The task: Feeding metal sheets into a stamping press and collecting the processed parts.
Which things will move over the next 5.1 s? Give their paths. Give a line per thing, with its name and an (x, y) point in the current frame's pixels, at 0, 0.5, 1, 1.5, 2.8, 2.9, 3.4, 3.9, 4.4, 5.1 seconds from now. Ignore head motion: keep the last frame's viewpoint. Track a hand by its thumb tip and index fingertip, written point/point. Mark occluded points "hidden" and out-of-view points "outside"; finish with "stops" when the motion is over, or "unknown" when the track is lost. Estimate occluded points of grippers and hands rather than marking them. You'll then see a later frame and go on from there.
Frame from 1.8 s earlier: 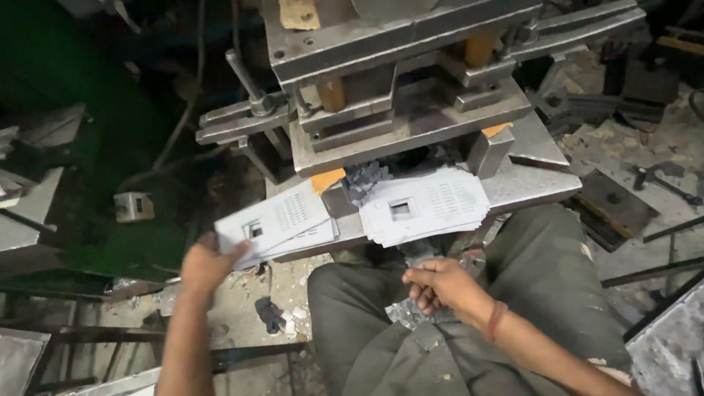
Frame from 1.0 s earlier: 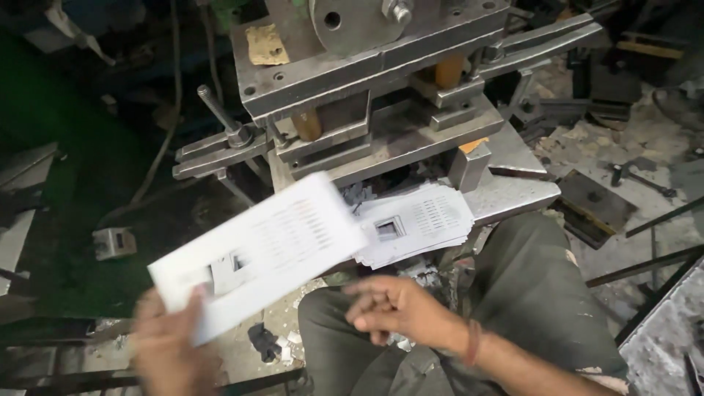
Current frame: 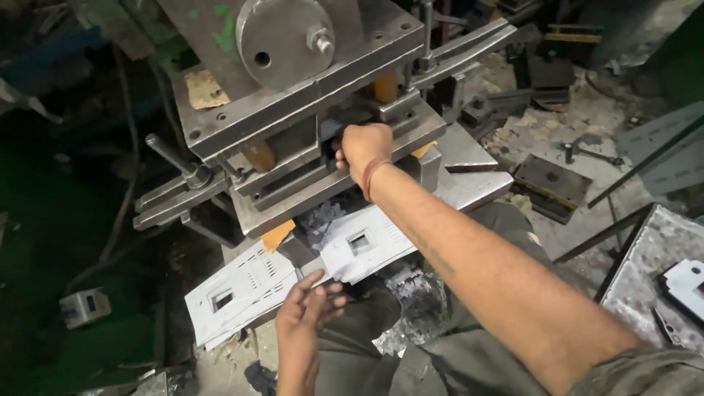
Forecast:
white slotted metal sheet: (347, 123) (340, 129) (354, 175) (369, 225) (375, 239) (375, 239) (375, 239) hidden hidden hidden
white slotted metal sheet: (240, 289) (240, 289) (210, 296) (174, 360) (343, 126) (343, 126) (360, 172) (377, 218) (370, 243) (370, 243)
white slotted metal sheet: hidden hidden hidden (240, 296) (240, 296) (240, 296) (241, 294) (176, 329) (344, 199) (340, 128)
left hand: (318, 289)/(321, 272) (195, 314)/(176, 309) (172, 331)/(166, 334) outside (275, 303)/(281, 281) (254, 313)/(253, 289) (217, 308)/(204, 332) (116, 359)/(125, 355) (306, 223)/(311, 217) (292, 309)/(296, 293)
right hand: (354, 135)/(341, 137) (347, 140)/(334, 144) (350, 141)/(337, 143) (397, 234)/(397, 248) (352, 141)/(338, 143) (351, 141)/(337, 143) (356, 137)/(341, 134) (410, 236)/(402, 241) (388, 212)/(377, 212) (351, 140)/(337, 144)

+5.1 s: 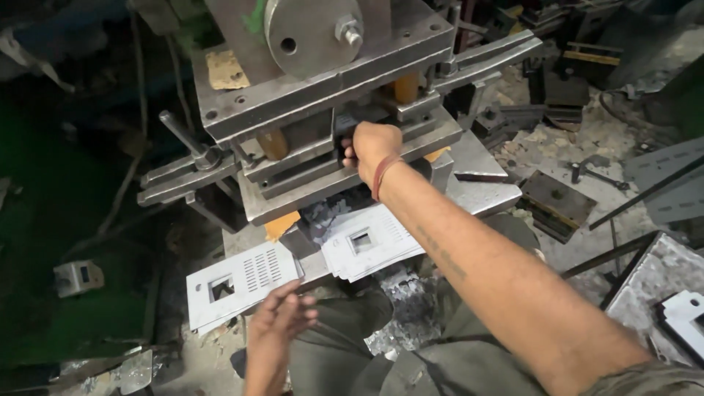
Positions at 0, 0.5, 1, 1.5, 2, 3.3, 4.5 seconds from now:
white slotted metal sheet: (355, 119) (351, 141) (346, 167) (382, 235) stops
white slotted metal sheet: (242, 280) (240, 281) (234, 282) (218, 292) (204, 298) (350, 120) (347, 126)
white slotted metal sheet: hidden hidden hidden hidden (266, 254) (266, 254) (240, 286)
left hand: (290, 297)/(294, 281) (219, 293)/(203, 305) (202, 299)/(189, 312) (181, 305)/(159, 317) (150, 312)/(139, 310) (318, 276)/(325, 264) (202, 296)/(186, 302)
right hand: (364, 133)/(349, 136) (369, 133)/(352, 139) (374, 168)/(372, 185) (402, 282)/(403, 296) (404, 295)/(400, 303) (361, 137)/(349, 136) (371, 134)/(357, 138)

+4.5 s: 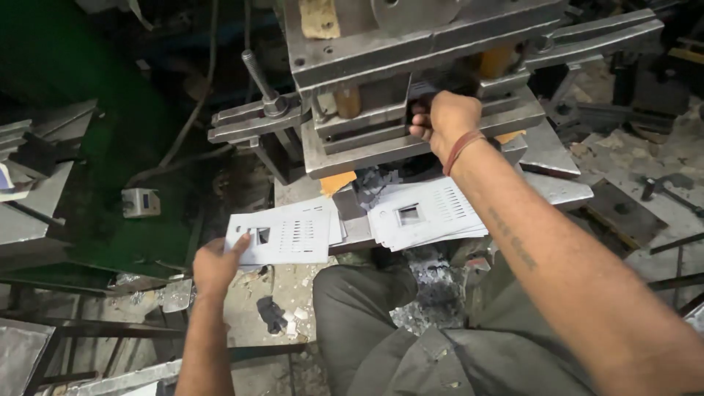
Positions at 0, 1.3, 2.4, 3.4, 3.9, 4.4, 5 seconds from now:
white slotted metal sheet: (425, 89) (431, 216) (431, 216) hidden hidden hidden hidden
white slotted metal sheet: (278, 236) (425, 165) hidden (428, 210) stops
white slotted metal sheet: hidden (288, 228) (288, 228) (249, 244) (431, 125) (436, 86) (437, 128)
left hand: (245, 238)/(228, 241) (368, 187)/(366, 183) (243, 243)/(237, 230) (201, 272)/(198, 270) (367, 147)/(374, 149) (341, 239)/(345, 225) (240, 233)/(228, 247)
right hand: (442, 104)/(426, 106) (462, 191)/(453, 195) (436, 103)/(420, 100) (467, 230)/(465, 251) (459, 137)/(448, 143) (437, 108)/(424, 108) (436, 102)/(424, 99)

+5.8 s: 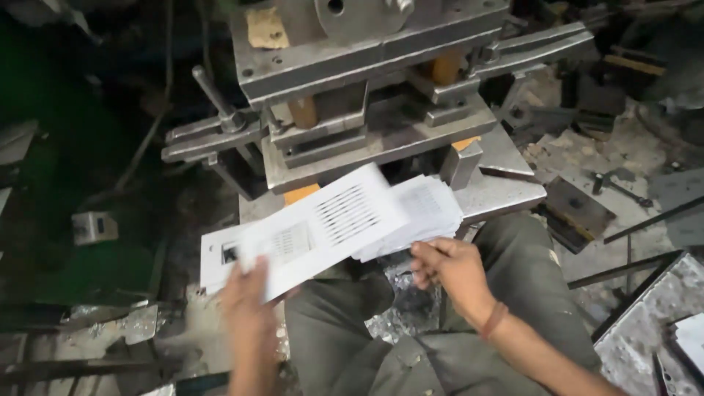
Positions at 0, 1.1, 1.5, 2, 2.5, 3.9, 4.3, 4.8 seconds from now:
white slotted metal sheet: (316, 229) (393, 92) (376, 106) (387, 149) (395, 224) (395, 224) (395, 224) hidden
white slotted metal sheet: (229, 254) (229, 254) (243, 248) (176, 268) (387, 187) hidden (404, 101) (410, 215)
white slotted metal sheet: hidden hidden hidden (263, 242) (263, 242) (257, 246) (255, 241) (249, 247)
left hand: (258, 262)/(263, 251) (260, 258)/(261, 245) (220, 256)/(207, 275) (114, 300)/(119, 292) (331, 208)/(330, 198) (224, 256)/(207, 259) (217, 255)/(198, 256) (204, 259)/(183, 273)
right hand: (416, 247)/(412, 251) (403, 111)/(389, 112) (400, 115)/(387, 110) (424, 170)/(421, 177) (420, 209)/(411, 214) (400, 108)/(386, 113) (397, 112)/(392, 130) (431, 237)/(425, 253)

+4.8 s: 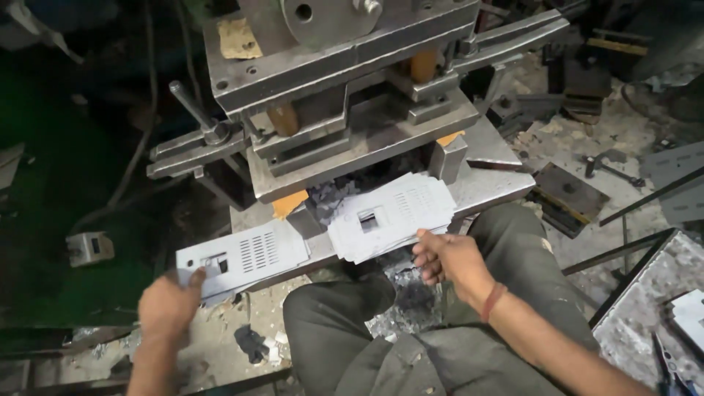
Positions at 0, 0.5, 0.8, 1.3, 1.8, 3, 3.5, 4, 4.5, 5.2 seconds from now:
white slotted metal sheet: (242, 257) (175, 282) (330, 201) (366, 100) (374, 89) (370, 185) (391, 217) stops
white slotted metal sheet: hidden (245, 258) (245, 258) (245, 258) (245, 258) (238, 247) (331, 216) (370, 98) (364, 97) (360, 145)
left hand: (198, 273)/(178, 289) (124, 319)/(118, 311) (291, 225)/(286, 218) (321, 194)/(328, 186) (256, 271)/(258, 258) (199, 267)/(177, 272) (275, 253)/(269, 242) (319, 198)/(328, 185) (234, 270)/(234, 259) (192, 274)/(168, 279)
right hand: (421, 233)/(417, 249) (377, 286)/(366, 277) (385, 215)/(376, 224) (378, 120)/(369, 119) (377, 111)/(364, 112) (413, 199)/(413, 211) (388, 245)/(375, 241) (383, 116)/(378, 113) (374, 114)/(359, 113) (397, 156)/(389, 162)

